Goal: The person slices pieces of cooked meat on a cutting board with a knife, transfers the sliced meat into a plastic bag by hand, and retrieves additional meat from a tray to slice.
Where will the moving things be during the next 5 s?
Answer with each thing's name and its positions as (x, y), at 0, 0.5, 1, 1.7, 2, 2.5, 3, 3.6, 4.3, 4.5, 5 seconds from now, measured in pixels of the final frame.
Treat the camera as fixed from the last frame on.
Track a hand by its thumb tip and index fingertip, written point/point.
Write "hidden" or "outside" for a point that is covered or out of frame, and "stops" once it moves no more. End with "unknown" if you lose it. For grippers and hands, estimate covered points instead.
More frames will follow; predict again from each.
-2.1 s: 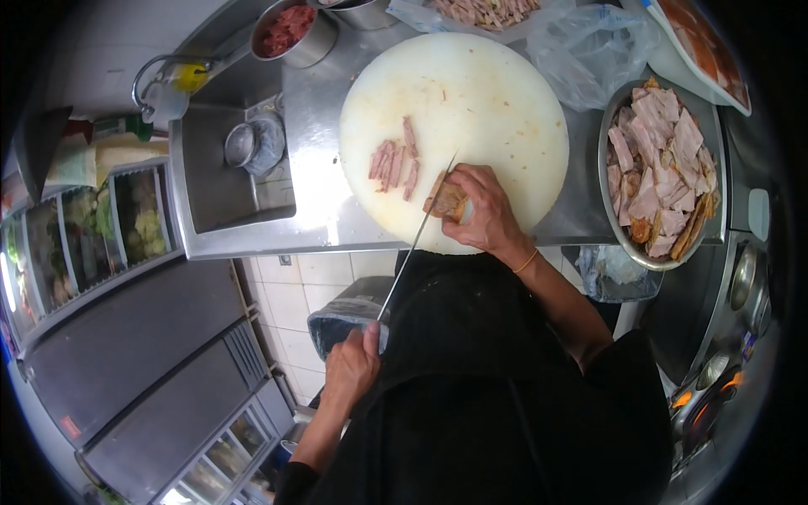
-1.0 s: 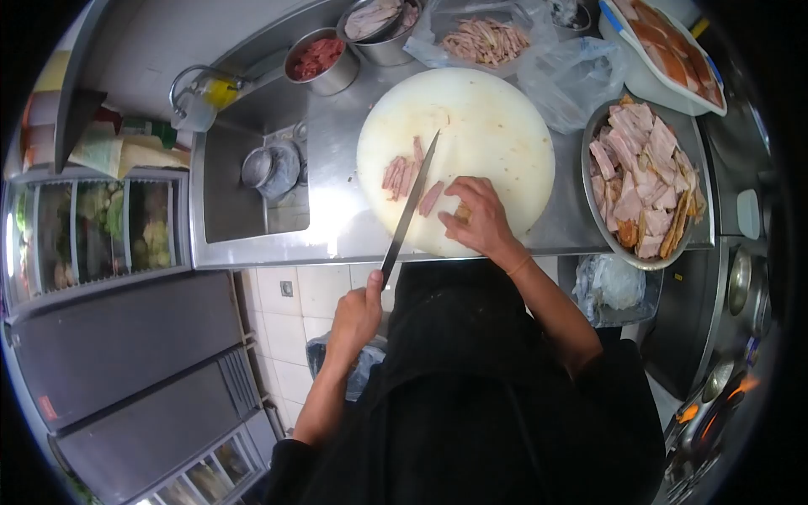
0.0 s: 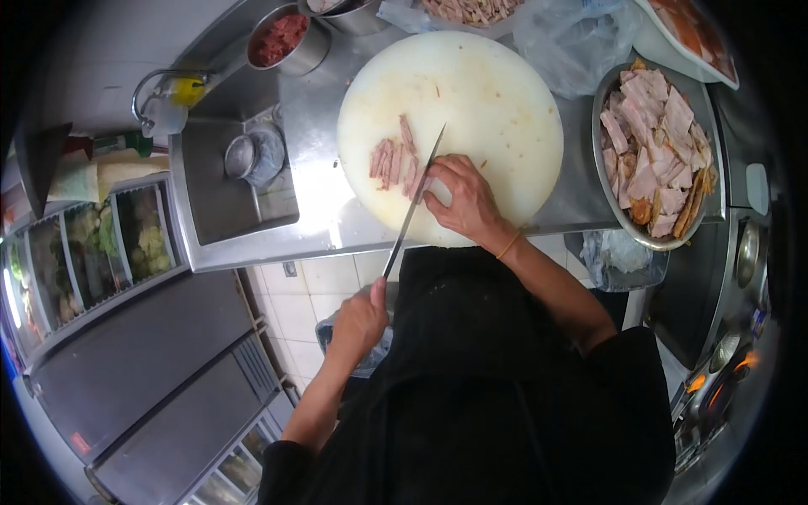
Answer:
long knife with yellow handle: (403, 230) (413, 231) (413, 243) (406, 211) (400, 227) (403, 255) (403, 216) (424, 239) (430, 210) (403, 217) (413, 246)
brown-skinned block of cooked pork: (442, 192) (459, 201) (449, 192) (455, 209) (451, 197) (450, 199) (458, 202) (454, 196) (455, 202) (463, 195) (457, 194)
left hand: (380, 281)/(373, 309) (379, 282)/(378, 310) (380, 306)/(376, 330) (381, 267)/(390, 301) (373, 282)/(376, 312) (372, 322)/(368, 345) (381, 274)/(388, 304) (392, 302)/(389, 329) (405, 252)/(404, 287) (379, 274)/(384, 306) (385, 307)/(389, 333)
right hand: (429, 193)/(431, 175) (461, 222)/(461, 187) (449, 208)/(449, 174) (455, 221)/(456, 189) (440, 200)/(436, 186) (441, 194)/(439, 176) (454, 209)/(456, 180) (456, 212)/(455, 179) (457, 208)/(459, 185) (452, 202)/(456, 181) (443, 199)/(444, 178)

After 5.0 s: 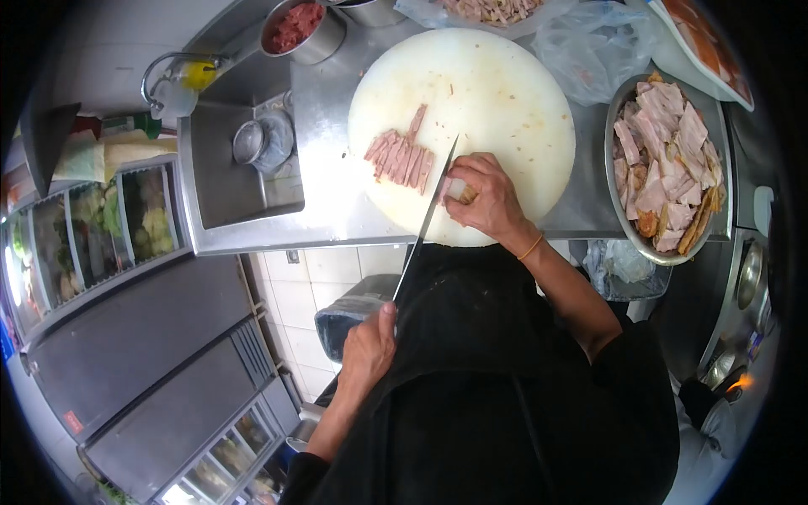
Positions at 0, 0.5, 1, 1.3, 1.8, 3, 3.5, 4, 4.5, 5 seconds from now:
long knife with yellow handle: (418, 242) (427, 212) (411, 229) (436, 247) (453, 210) (421, 252) (422, 214) (414, 235) (420, 265) (439, 208)
brown-skinned block of cooked pork: (465, 193) (463, 191) (464, 206) (465, 209) (463, 210) (467, 203) (469, 205) (458, 204) (456, 203) (456, 196)
left hand: (386, 303)/(388, 328) (401, 266)/(399, 295) (386, 286)/(387, 312) (398, 311)/(391, 333) (427, 263)/(420, 291) (385, 311)/(380, 336) (392, 270)/(394, 299) (385, 291)/(383, 315) (385, 321)/(376, 345) (405, 258)/(401, 285)
right hand: (451, 198)/(452, 176) (450, 196)/(452, 174) (471, 205)/(474, 194) (471, 205)/(474, 193) (464, 206)/(473, 198) (460, 205)/(461, 190) (472, 210)/(475, 189) (465, 210)/(466, 190) (465, 203)/(467, 188) (461, 201)/(465, 187)

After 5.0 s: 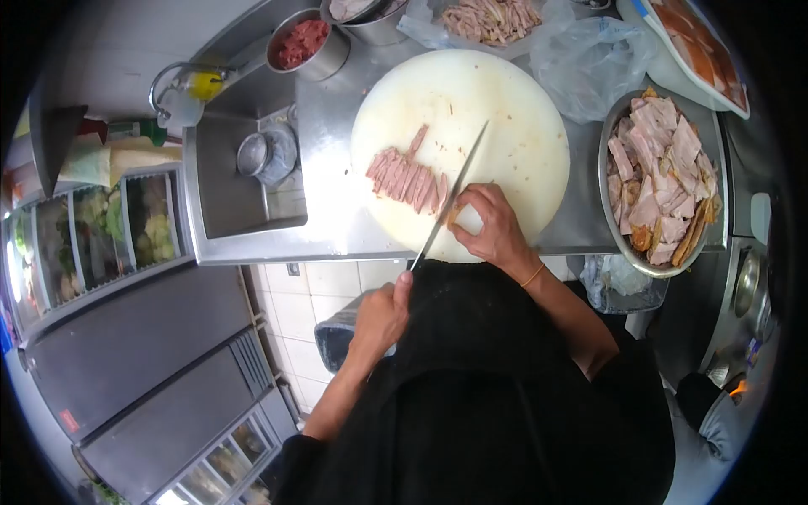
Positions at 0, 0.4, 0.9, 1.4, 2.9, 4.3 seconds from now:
long knife with yellow handle: (437, 225) (341, 217) (360, 247) (343, 265) (450, 110) (393, 188)
bunch of cooked pork strips: (407, 179) (403, 179) (428, 191) (409, 189) (484, 11) (493, 13)
left hand: (403, 273)/(399, 299) (325, 271)/(333, 298) (332, 291)/(331, 318) (314, 283)/(312, 322) (417, 133)/(429, 184) (361, 218)/(388, 259)
right hand: (458, 219)/(462, 205) (434, 158)/(418, 149) (467, 197)/(481, 178) (386, 193)/(434, 149) outside (683, 151)/(696, 147)

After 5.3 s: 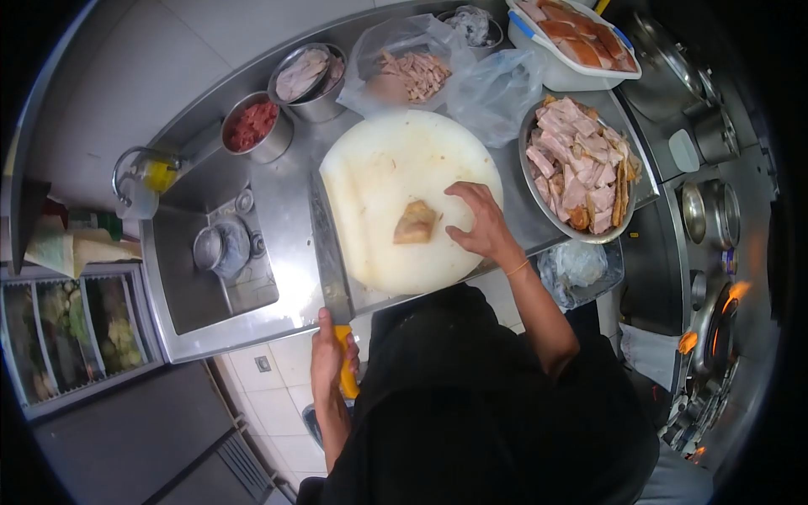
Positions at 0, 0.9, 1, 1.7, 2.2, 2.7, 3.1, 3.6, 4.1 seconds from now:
long knife with yellow handle: (332, 278) (338, 281) (342, 280) (381, 282) (388, 290) (385, 301) (389, 283) (397, 253) (404, 235)
pink pork chunk with golden skin: (415, 223) (411, 226) (408, 234) (400, 241) stops
left hand: (319, 308)/(349, 340) (320, 311)/(342, 347) (324, 310)/(343, 347) (364, 329)/(364, 357) (368, 350)/(366, 374) (365, 357)/(362, 388) (370, 338)/(365, 369) (379, 297)/(377, 333) (390, 273)/(384, 304)
right hand: (452, 229)/(449, 192) (408, 240)/(407, 209) (413, 243)/(410, 218) (403, 247)/(408, 232) (403, 247)/(408, 231) (404, 247)/(407, 229) (405, 246)/(407, 229) stops

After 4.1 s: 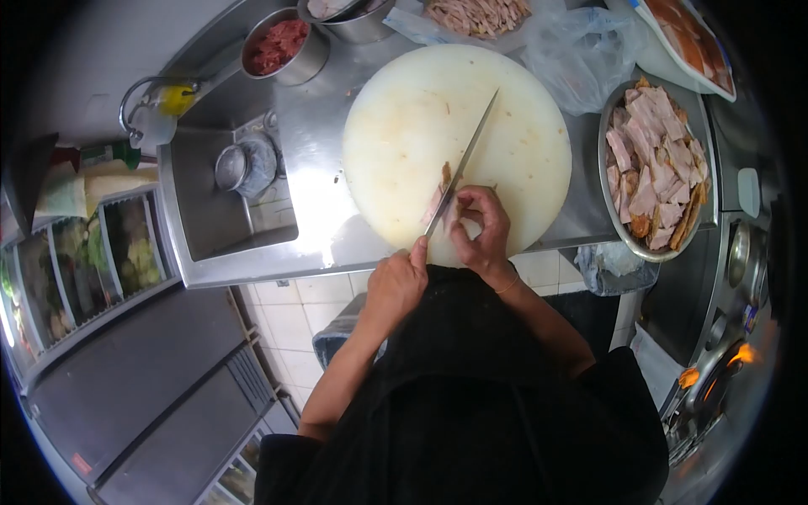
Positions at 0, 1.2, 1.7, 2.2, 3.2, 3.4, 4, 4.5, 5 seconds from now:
long knife with yellow handle: (447, 197) (378, 211) (387, 249) (408, 261) (415, 249) (415, 252) (420, 264) (425, 247) (428, 229)
pink pork chunk with golden skin: (441, 202) (414, 203) (443, 201) (447, 209) (450, 211) (451, 210) (454, 211) stops
flat pink pork slab: (452, 215) (516, 209) stops
left hand: (423, 240)/(410, 269) (357, 268)/(379, 304) (370, 308)/(380, 336) (383, 320)/(382, 337) (395, 302)/(388, 320) (392, 310)/(390, 329) (396, 320)/(393, 342) (401, 305)/(401, 329) (402, 280)/(400, 310)
right hand: (454, 215)/(459, 194) (455, 214)/(426, 198) (443, 222)/(458, 193) (441, 222)/(440, 192) (446, 223)/(447, 196) (452, 223)/(452, 195) (452, 226)/(455, 199) (458, 225)/(458, 202) (459, 224)/(458, 206)

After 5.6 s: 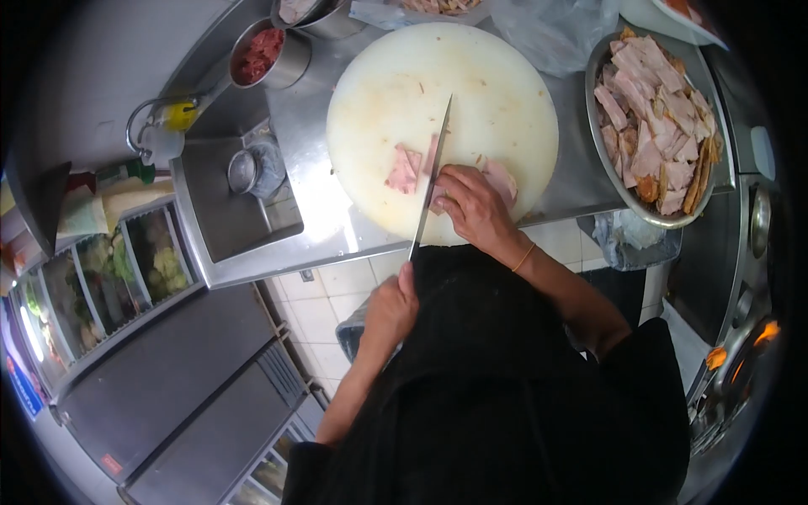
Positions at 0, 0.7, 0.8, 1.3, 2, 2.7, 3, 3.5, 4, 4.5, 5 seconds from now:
long knife with yellow handle: (423, 215) (418, 236) (416, 242) (417, 218) (428, 206) (414, 276) (424, 220) (388, 241) (385, 253) (363, 244) (365, 240)
left hand: (405, 268)/(404, 292) (399, 289)/(398, 315) (393, 295)/(393, 322) (397, 269)/(397, 297) (405, 263)/(403, 293) (391, 330)/(391, 354) (404, 269)/(402, 298) (368, 304)/(382, 325) (363, 314)/(377, 341) (342, 299)/(366, 331) (347, 292)/(362, 319)
right hand: (444, 199)/(439, 181) (451, 193)/(445, 180) (450, 190)/(442, 177) (452, 190)/(446, 180) (451, 191)/(446, 181) (454, 190)/(450, 179) (455, 193)/(451, 186) (439, 186)/(429, 181) (416, 167)/(413, 143) (419, 152)/(413, 138) (478, 135)/(468, 108)

